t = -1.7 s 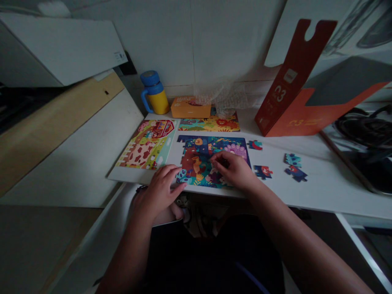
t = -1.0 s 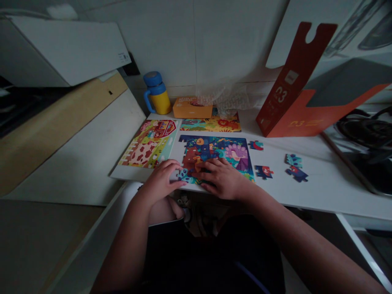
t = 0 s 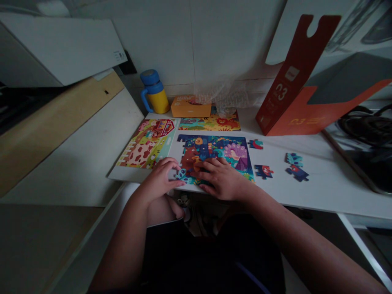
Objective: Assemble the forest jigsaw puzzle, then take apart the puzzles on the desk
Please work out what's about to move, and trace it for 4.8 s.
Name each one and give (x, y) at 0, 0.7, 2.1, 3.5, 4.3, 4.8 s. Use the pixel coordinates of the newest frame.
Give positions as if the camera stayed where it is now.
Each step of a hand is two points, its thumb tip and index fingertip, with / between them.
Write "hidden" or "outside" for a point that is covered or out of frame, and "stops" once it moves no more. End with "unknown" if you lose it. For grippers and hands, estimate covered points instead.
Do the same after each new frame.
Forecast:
light blue leaf puzzle piece: (180, 174) (182, 175) (183, 176) (183, 176) (189, 177) (189, 177)
left hand: (183, 182)/(180, 171) (183, 184)/(183, 170) (181, 174)/(180, 174) (184, 174)/(183, 175) (189, 183)/(190, 178) (193, 188)/(195, 179)
right hand: (201, 188)/(193, 175) (201, 188)/(192, 176) (201, 188)/(192, 176) (202, 188)/(193, 176) (208, 188)/(199, 176) (250, 173)/(244, 165)

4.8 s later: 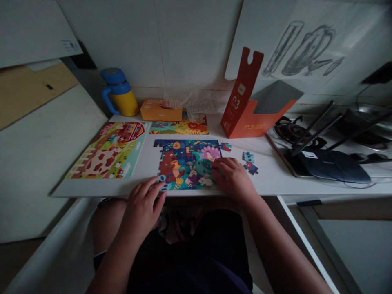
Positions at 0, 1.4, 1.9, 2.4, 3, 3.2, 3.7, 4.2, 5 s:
teal leafy corner puzzle piece: (248, 157) (248, 157) (248, 157) (246, 152) (157, 191) (146, 188) (150, 185) (152, 185) (150, 182)
left hand: (165, 193)/(166, 184) (158, 196)/(156, 185) (158, 197)/(157, 187) (159, 197)/(157, 187) (159, 190)/(160, 188) (148, 184)/(147, 180) (150, 181)/(150, 179) (152, 179)/(150, 179) (154, 197)/(158, 189)
right hand: (216, 172)/(211, 166) (243, 157)/(253, 159) (244, 155)/(253, 154) (243, 153)/(251, 148) (166, 192)/(165, 185) (169, 194)/(165, 184) (170, 194)/(167, 185) (170, 194)/(167, 184) (219, 172)/(217, 165)

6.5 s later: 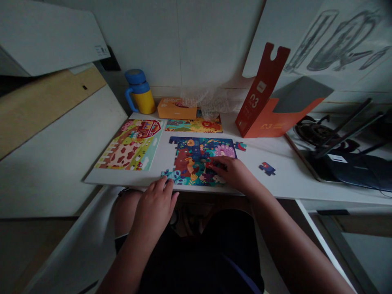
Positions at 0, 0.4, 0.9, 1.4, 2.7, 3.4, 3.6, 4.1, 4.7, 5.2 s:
navy puzzle piece with red mushroom: (211, 165) (211, 165) (197, 163) (171, 168) (170, 187) stops
teal and red edge puzzle piece: (240, 146) (240, 146) (240, 146) (240, 146) (242, 147) (243, 150) (243, 151) (245, 145) (169, 164) (168, 163)
left hand: (174, 192)/(173, 182) (174, 191)/(173, 183) (174, 192)/(174, 183) (176, 195)/(172, 185) (167, 190)/(165, 183) stops
right hand: (212, 166)/(209, 163) (214, 169)/(209, 159) (198, 166)/(196, 161) (176, 169)/(174, 166) (241, 149)/(242, 143) (241, 156)/(245, 154) (243, 155)/(248, 147) (241, 148)/(245, 151) (168, 165)/(165, 163) (165, 166)/(163, 161)

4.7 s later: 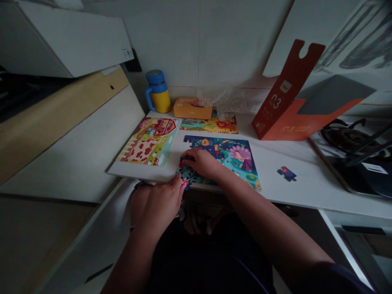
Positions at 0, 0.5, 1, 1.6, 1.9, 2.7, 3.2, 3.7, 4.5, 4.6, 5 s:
navy puzzle piece with red mushroom: (185, 184) (185, 184) (185, 183) (176, 166) (180, 151) (185, 151) stops
left hand: (183, 185)/(180, 181) (184, 185)/(180, 180) (183, 185)/(180, 180) (179, 169)/(178, 173) (182, 150)/(180, 147) (185, 152)/(188, 149) (188, 154)/(189, 154) (190, 156)/(189, 155) (187, 154)/(188, 154) (189, 155)/(189, 155) (191, 157)/(191, 157)
right hand: (184, 162)/(181, 160) (181, 162)/(179, 158) (182, 163)/(180, 160) (217, 170)/(214, 171) (216, 170)/(216, 172) (216, 170)/(215, 171) (215, 171)/(214, 173) (215, 172)/(214, 174) (216, 172)/(215, 173) (216, 172)/(215, 174) (241, 166)/(242, 163)

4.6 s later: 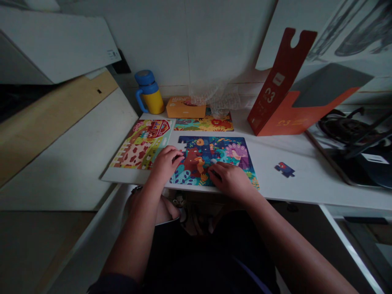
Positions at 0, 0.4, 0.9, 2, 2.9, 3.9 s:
dark blue puzzle piece with red patch: (285, 169) (285, 169) (285, 168) (181, 146) stops
left hand: (183, 157)/(184, 156) (186, 158)/(185, 158) (185, 157)/(185, 158) (181, 156)/(181, 160) (181, 158)/(183, 155) (186, 160)/(185, 148)
right hand: (211, 173)/(210, 175) (237, 166)/(238, 162) (279, 171)/(293, 172) (183, 146)/(180, 139) (184, 147)/(186, 144) (188, 148)/(188, 144)

